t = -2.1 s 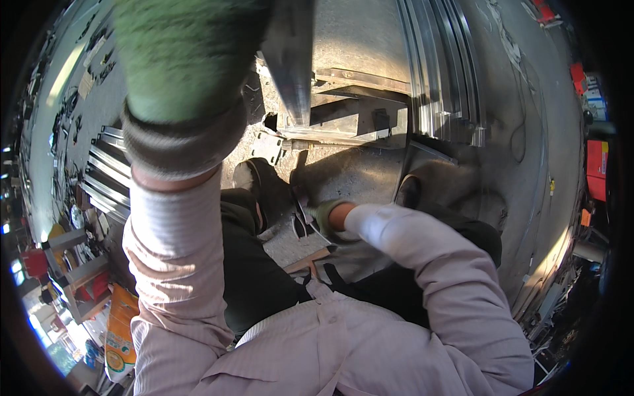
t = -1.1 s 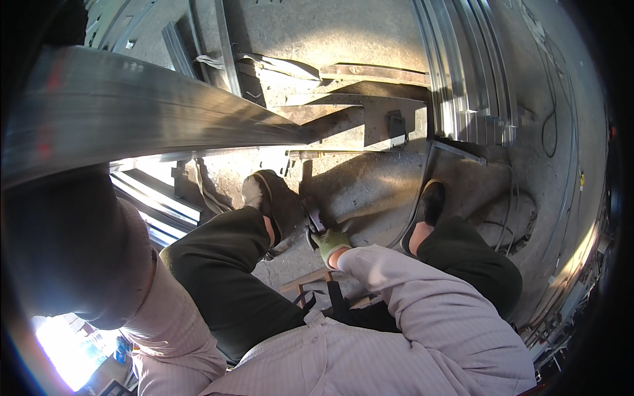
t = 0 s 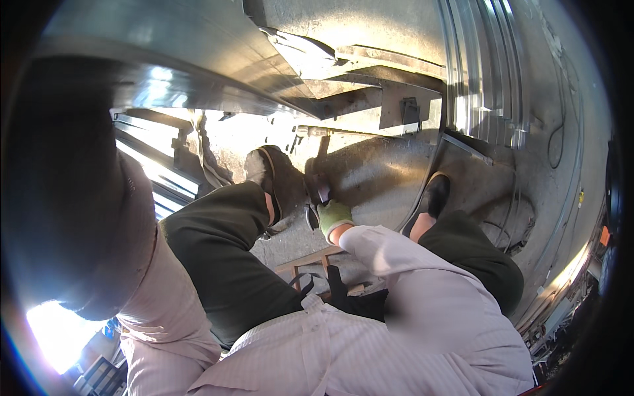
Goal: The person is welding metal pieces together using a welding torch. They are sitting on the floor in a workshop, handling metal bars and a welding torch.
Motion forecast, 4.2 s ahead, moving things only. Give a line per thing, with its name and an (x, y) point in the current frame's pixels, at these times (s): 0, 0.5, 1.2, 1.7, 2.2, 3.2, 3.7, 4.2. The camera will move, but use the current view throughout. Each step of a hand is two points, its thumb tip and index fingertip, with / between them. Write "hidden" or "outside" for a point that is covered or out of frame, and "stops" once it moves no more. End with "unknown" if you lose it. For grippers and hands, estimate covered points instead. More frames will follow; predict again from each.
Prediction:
long square steel tube with end plate: (163, 59) (27, 197) (119, 271) (129, 271) (136, 263) (89, 316) (94, 345) (111, 186)
welding torch with red handle: (321, 194) (310, 204) (337, 180) (341, 180) (404, 105) (415, 112) (393, 134) (381, 138)
right hand: (322, 213)/(324, 213) (307, 221)/(316, 203) (327, 214)/(337, 187) (340, 209)/(353, 195) (408, 125)/(412, 137) (409, 141)/(409, 131) (387, 160)/(391, 145) (376, 171)/(380, 162)

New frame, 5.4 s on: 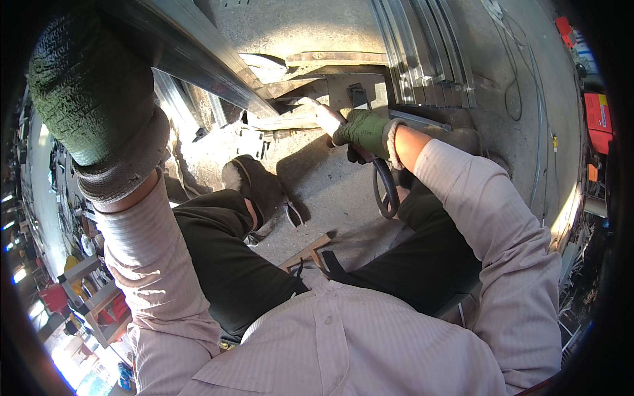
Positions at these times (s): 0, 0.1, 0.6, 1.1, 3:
long square steel tube with end plate: (188, 48) (188, 48) (189, 50) (188, 51) (180, 97)
welding torch with red handle: (332, 122) (331, 122) (332, 122) (331, 122) (307, 148)
right hand: (331, 144)/(336, 134) (331, 143)/(336, 138) (331, 143)/(334, 138) (329, 144)/(337, 139) (307, 159)/(310, 129)

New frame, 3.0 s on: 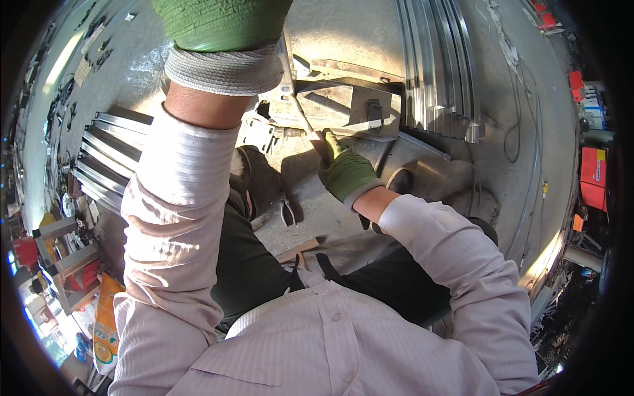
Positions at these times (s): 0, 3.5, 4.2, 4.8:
long square steel tube with end plate: (284, 49) (230, 31) (169, 75) (170, 76)
welding torch with red handle: (322, 148) (348, 152) (368, 124) (361, 118)
right hand: (320, 159)/(327, 131) (351, 172)/(352, 148) (362, 143)/(364, 132) (353, 125)/(352, 128)

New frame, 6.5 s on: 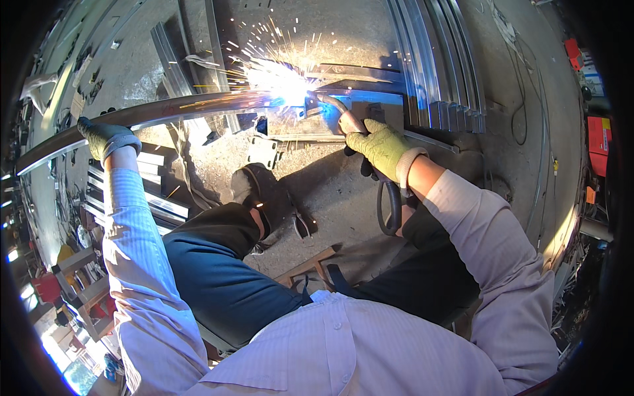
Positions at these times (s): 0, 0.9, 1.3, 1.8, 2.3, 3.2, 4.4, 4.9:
left hand: (87, 118)/(84, 120) (84, 120)/(93, 110) (82, 122)/(92, 123) (81, 118)/(95, 113) (91, 118)/(88, 119) (87, 115)/(98, 117) (85, 116)/(99, 117) (81, 121)/(98, 106)
right hand: (346, 138)/(352, 137) (348, 141)/(359, 143) (347, 141)/(355, 141) (349, 141)/(358, 143) (348, 143)/(356, 144) (351, 144)/(360, 145) (351, 146)/(362, 149) (352, 148)/(364, 151)

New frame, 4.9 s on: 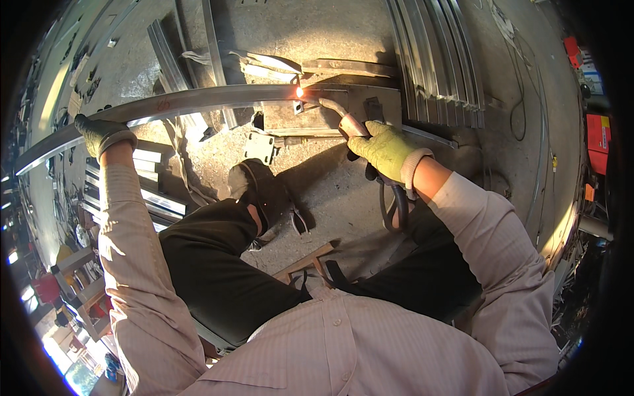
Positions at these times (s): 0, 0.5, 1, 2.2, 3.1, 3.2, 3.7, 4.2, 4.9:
long square steel tube with end plate: (158, 107) (159, 107) (159, 108) (160, 40) (157, 65) (155, 70) (147, 99) (148, 108) (150, 109)
welding torch with red handle: (354, 128) (354, 128) (354, 128) (371, 108) (378, 109) (378, 110) (360, 125) (347, 118) (339, 115)
left hand: (78, 118)/(95, 104) (84, 117)/(88, 115) (82, 114)/(93, 118) (84, 40)/(80, 15) (49, 65)/(58, 41) (47, 78)/(55, 60) (87, 107)/(87, 103) (85, 121)/(100, 112) (91, 122)/(100, 113)
right hand: (350, 142)/(361, 145) (349, 142)/(360, 143) (349, 142)/(362, 142) (363, 121)/(370, 118) (370, 121)/(374, 125) (370, 123)/(372, 126) (353, 139)/(356, 140) (338, 129)/(348, 129) (328, 119)/(340, 127)

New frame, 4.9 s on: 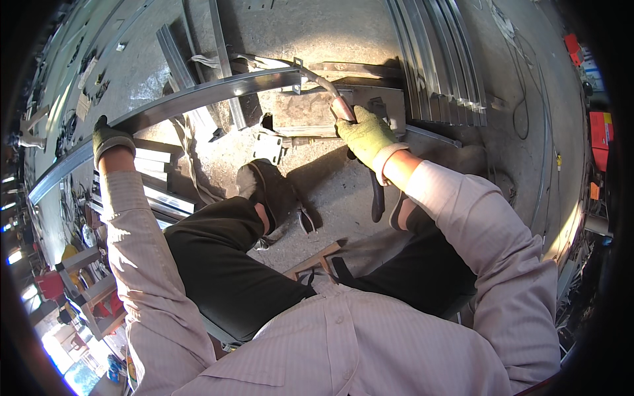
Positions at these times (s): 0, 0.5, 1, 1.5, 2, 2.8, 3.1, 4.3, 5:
left hand: (102, 119)/(111, 112) (100, 117)/(112, 112) (114, 134)/(103, 118) (113, 133)/(103, 118) (101, 118)/(115, 108) (116, 131)/(103, 117) (112, 128)/(103, 117) (111, 126)/(106, 117) (107, 115)/(111, 107)
right hand: (334, 116)/(346, 124) (334, 116)/(345, 124) (336, 122)/(347, 122) (337, 123)/(346, 122) (339, 124)/(347, 127) stops

